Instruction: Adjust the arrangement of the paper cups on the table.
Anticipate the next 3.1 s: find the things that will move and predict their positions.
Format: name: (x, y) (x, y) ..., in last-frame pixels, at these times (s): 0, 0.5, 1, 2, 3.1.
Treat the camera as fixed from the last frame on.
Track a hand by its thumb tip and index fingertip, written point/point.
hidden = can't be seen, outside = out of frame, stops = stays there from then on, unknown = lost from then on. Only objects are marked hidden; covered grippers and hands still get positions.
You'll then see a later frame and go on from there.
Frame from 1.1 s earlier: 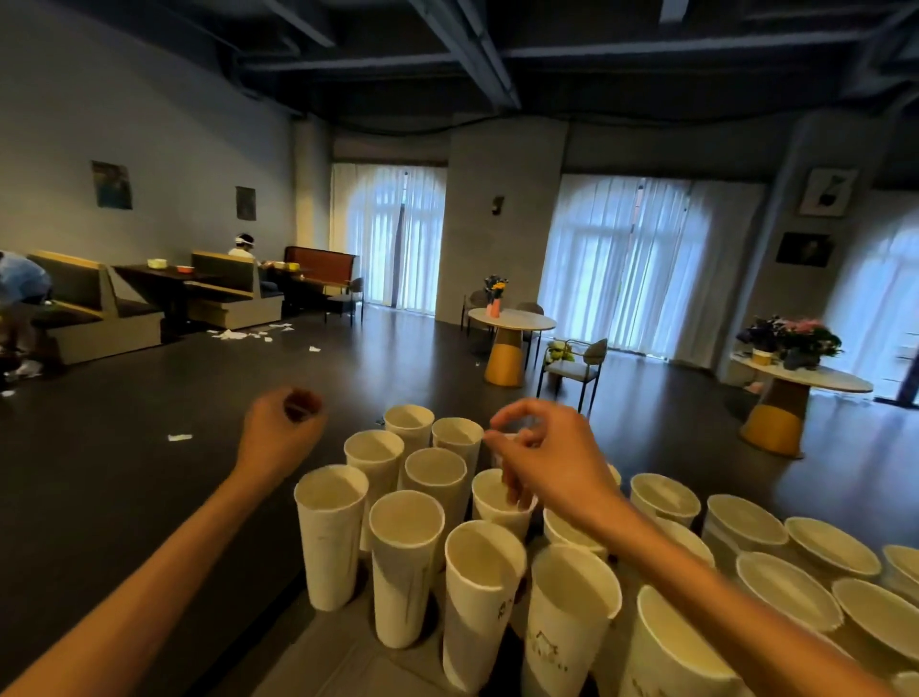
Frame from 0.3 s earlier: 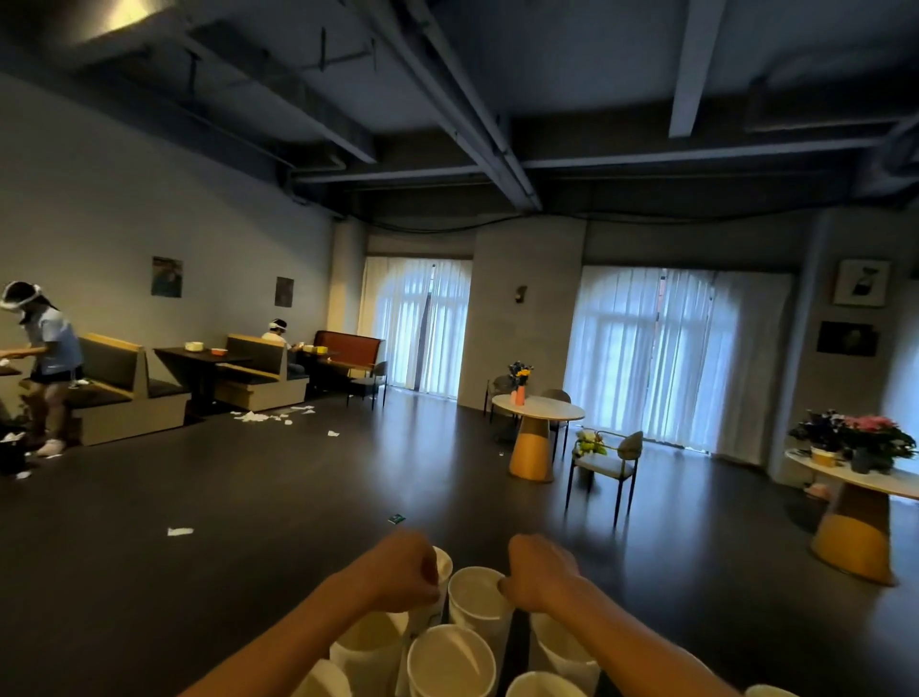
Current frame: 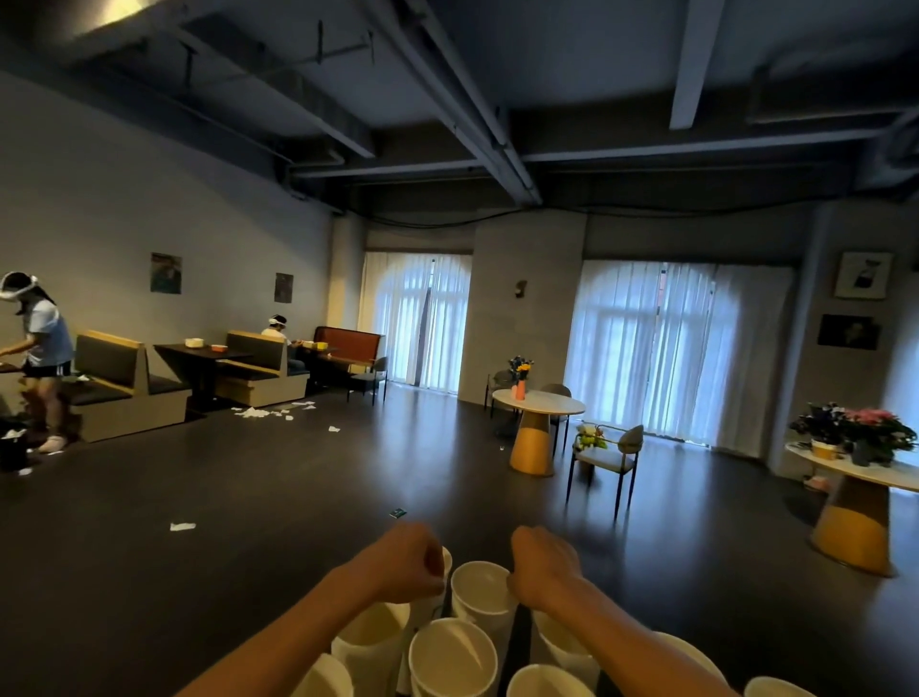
left hand: (444, 573)/(442, 567) (443, 563)/(443, 552) (456, 562)/(455, 553) outside outside
right hand: (506, 568)/(509, 560) (504, 566)/(508, 561) (505, 568)/(516, 566) outside outside

